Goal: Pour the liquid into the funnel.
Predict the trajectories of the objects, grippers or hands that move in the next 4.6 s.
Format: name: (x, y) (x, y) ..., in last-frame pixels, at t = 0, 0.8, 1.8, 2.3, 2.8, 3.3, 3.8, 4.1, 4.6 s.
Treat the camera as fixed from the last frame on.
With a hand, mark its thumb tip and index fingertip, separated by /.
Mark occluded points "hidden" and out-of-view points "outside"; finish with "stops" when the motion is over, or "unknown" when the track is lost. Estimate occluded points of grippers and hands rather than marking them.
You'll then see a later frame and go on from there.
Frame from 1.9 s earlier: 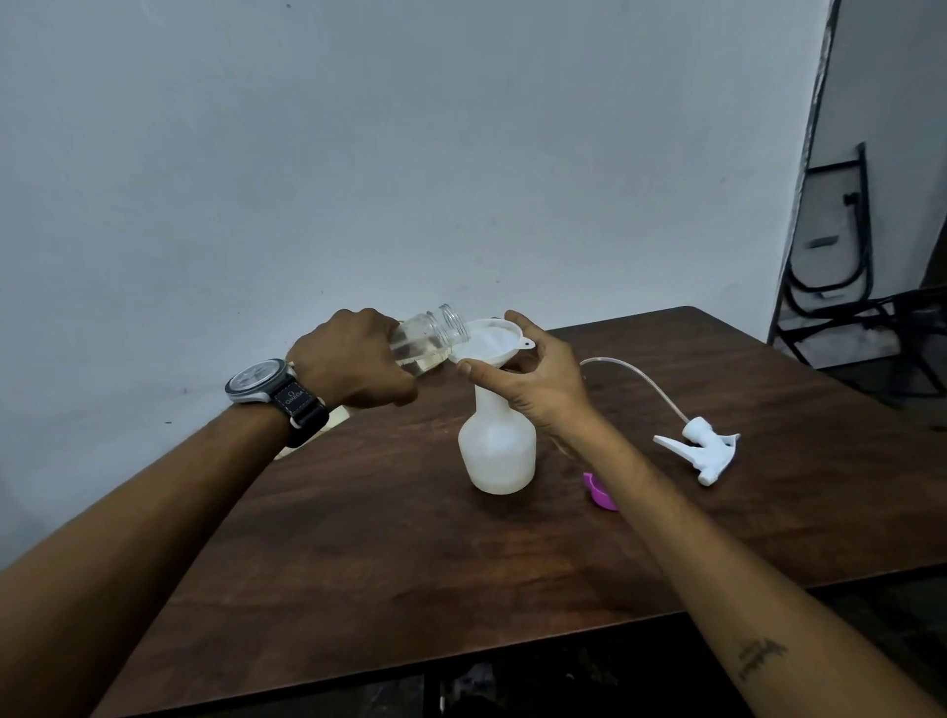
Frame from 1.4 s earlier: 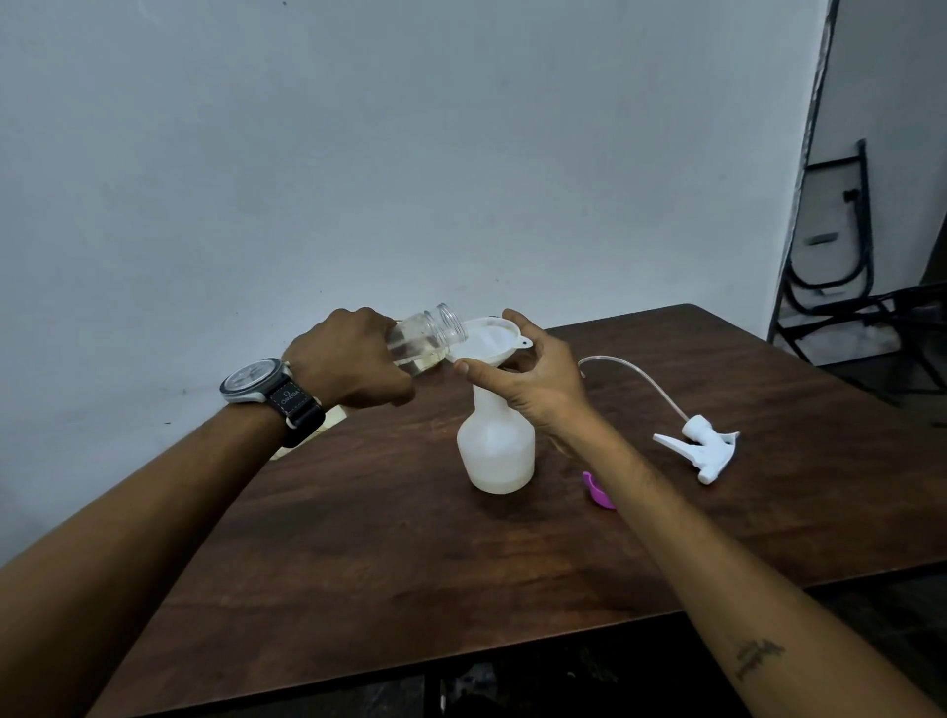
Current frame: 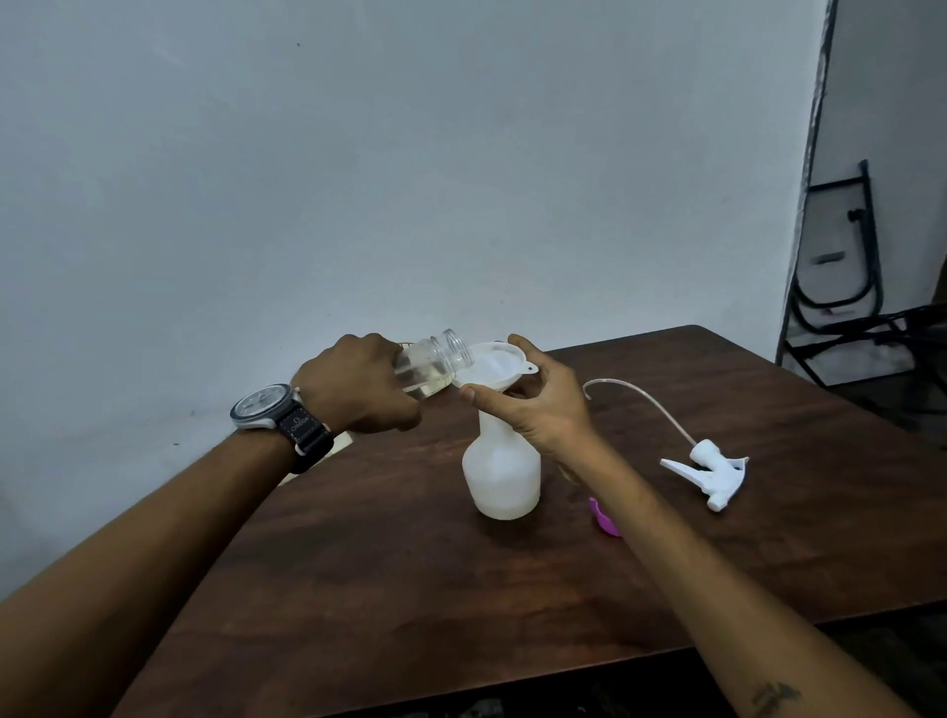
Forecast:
right hand: (466, 396)/(493, 362) (466, 395)/(495, 362) (471, 397)/(493, 368) (467, 395)/(493, 369) (471, 396)/(495, 359) (468, 398)/(493, 372) (466, 395)/(498, 352) (463, 394)/(499, 353) (467, 392)/(507, 337)

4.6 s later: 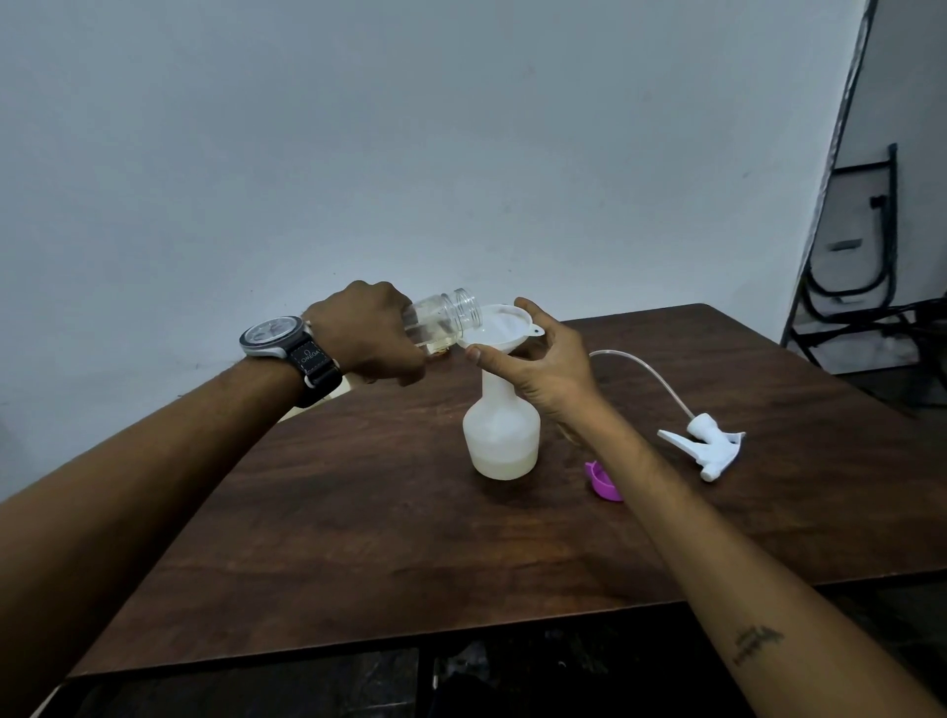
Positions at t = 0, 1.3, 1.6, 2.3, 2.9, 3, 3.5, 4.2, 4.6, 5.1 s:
right hand: (472, 352)/(514, 302) (476, 360)/(503, 333) (477, 358)/(505, 326) (474, 358)/(505, 322) (471, 355)/(507, 307) stops

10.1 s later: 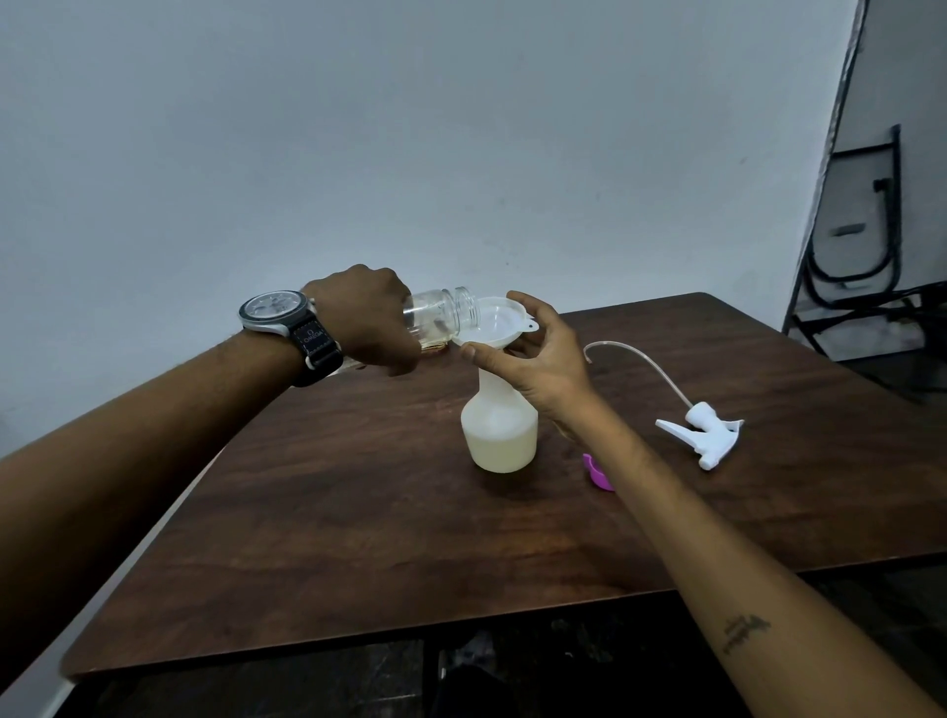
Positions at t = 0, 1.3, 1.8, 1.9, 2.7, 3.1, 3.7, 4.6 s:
clear plastic bottle: (410, 318) (411, 316) (412, 316) (413, 315) (417, 312) (416, 310) (420, 310) (426, 307)
left hand: (403, 364)/(398, 340) (403, 363)/(398, 337) (402, 365)/(397, 339) (402, 364)/(397, 340) (401, 356)/(392, 338) (401, 356)/(393, 337) (398, 344)/(396, 325) (394, 329)/(392, 315)

